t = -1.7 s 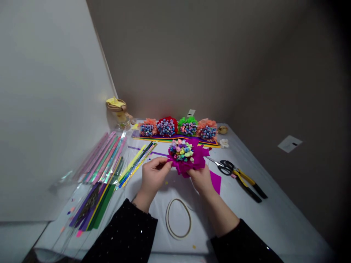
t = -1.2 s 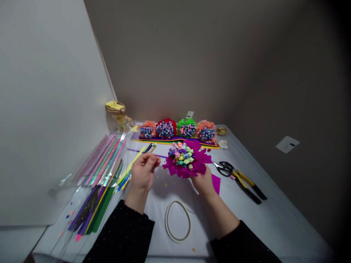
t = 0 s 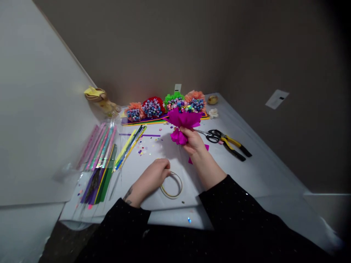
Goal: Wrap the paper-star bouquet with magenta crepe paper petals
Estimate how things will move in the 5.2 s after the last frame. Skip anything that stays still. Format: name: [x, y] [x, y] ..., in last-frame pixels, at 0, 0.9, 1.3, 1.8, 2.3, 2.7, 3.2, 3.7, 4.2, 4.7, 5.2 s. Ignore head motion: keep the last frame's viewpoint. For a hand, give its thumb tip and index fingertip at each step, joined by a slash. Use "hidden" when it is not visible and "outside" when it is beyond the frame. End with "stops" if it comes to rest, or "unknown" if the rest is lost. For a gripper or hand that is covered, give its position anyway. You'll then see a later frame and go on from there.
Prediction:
paper-star bouquet with magenta crepe paper: [183, 123] [167, 135] [165, 137] [163, 138] [161, 141] [162, 143] [162, 141] [161, 141] [161, 142] [161, 143] [158, 146]
thin roll of tape: [171, 185] [155, 151] [153, 151] hidden hidden hidden hidden hidden hidden hidden hidden
left hand: [169, 172]/[169, 172] [157, 154]/[157, 150] [160, 150]/[157, 151] [161, 147]/[159, 145] [161, 147]/[158, 146] [160, 148]/[158, 149] [158, 147]/[157, 149] [157, 150]/[159, 152] [158, 150]/[156, 154] [159, 149]/[156, 153] [158, 152]/[154, 149]
right hand: [180, 127]/[181, 126] [165, 142]/[167, 137] [164, 144]/[166, 139] [163, 144]/[165, 139] [160, 147]/[163, 144] [161, 150]/[161, 144] [162, 148]/[163, 146] [160, 149]/[161, 147] [162, 149]/[162, 146] [161, 150]/[161, 147] [160, 154]/[159, 149]

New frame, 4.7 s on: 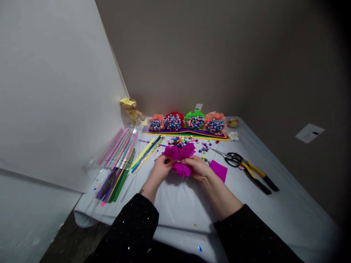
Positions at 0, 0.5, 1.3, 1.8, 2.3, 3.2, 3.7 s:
left hand: [178, 160]/[174, 164] [177, 162]/[172, 159] [178, 165]/[176, 167] [182, 160]/[180, 156] [182, 161]/[177, 156] [177, 160]/[175, 156] unknown

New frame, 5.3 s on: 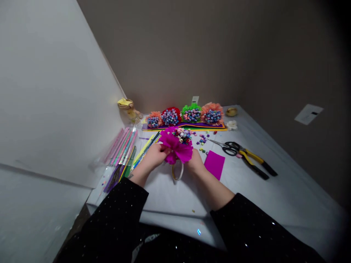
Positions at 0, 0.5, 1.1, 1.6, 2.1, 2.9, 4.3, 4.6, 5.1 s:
thin roll of tape: [178, 171] [178, 173] [179, 173] [180, 171] [181, 168] [181, 164] [183, 171] [180, 170] [180, 168]
left hand: [171, 151]/[170, 157] [173, 155]/[173, 155] [171, 155]/[170, 157] [169, 151]/[167, 154] [170, 149]/[169, 151] [178, 150]/[176, 151] [172, 153]/[170, 155] [172, 153]/[169, 157] [175, 151]/[172, 145]

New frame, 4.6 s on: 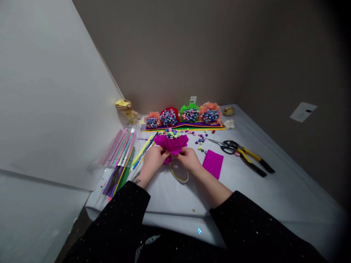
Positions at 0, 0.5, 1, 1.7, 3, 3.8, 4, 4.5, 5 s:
paper-star bouquet with magenta crepe paper: [171, 145] [173, 144] [170, 146] [167, 144] [172, 145] [174, 140] [178, 135] [178, 132] [159, 135]
thin roll of tape: [179, 170] [179, 168] [180, 168] [180, 168] [180, 170] [180, 166] [182, 159] [181, 157] [178, 157]
left hand: [170, 153]/[168, 157] [173, 151]/[170, 145] [170, 152]/[168, 148] [168, 149]/[167, 145] [174, 152]/[172, 146] [177, 146]/[175, 147] [180, 141]/[177, 143] [172, 138]/[170, 139] [163, 138]/[163, 140]
right hand: [173, 154]/[174, 158] [175, 151]/[175, 153] [173, 153]/[173, 153] [173, 151]/[172, 153] [174, 151]/[173, 147] [175, 147]/[174, 144] [180, 143]/[178, 141] [183, 140]/[185, 139] [177, 146]/[183, 147]

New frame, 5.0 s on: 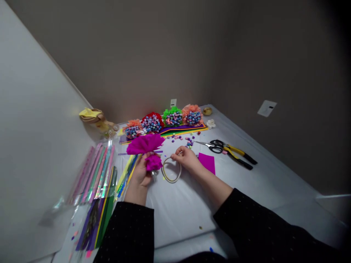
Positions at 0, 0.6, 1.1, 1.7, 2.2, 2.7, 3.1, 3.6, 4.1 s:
paper-star bouquet with magenta crepe paper: [147, 149] [159, 151] [168, 155] [167, 157] [160, 154] [168, 155] stops
thin roll of tape: [172, 169] [167, 176] stops
left hand: [152, 151]/[152, 153] [162, 154]/[164, 155] [171, 160]/[170, 155] [172, 164]/[167, 157] [166, 160]/[161, 151] [172, 163]/[170, 159] [167, 161]/[168, 162] [171, 163]/[172, 163] [172, 165]/[171, 167]
right hand: [169, 157]/[175, 156] [176, 156]/[175, 159] [171, 160]/[170, 155] [169, 160]/[167, 153] [174, 159]/[177, 149] [182, 149]/[184, 152] [186, 149]/[181, 147] [179, 151]/[180, 155] [180, 151]/[182, 153]

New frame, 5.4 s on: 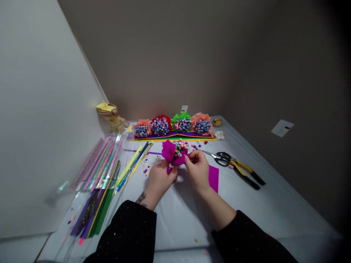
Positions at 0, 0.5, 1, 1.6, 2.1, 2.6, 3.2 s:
paper-star bouquet with magenta crepe paper: [175, 154] [176, 158] [170, 155] [168, 157] [169, 154] [173, 155] [176, 155]
right hand: [184, 155]/[190, 158] [186, 155]/[192, 151] [181, 158]/[181, 160] [178, 160]/[179, 162] [180, 159]/[179, 161] [180, 158]/[179, 158] [183, 156]/[182, 157]

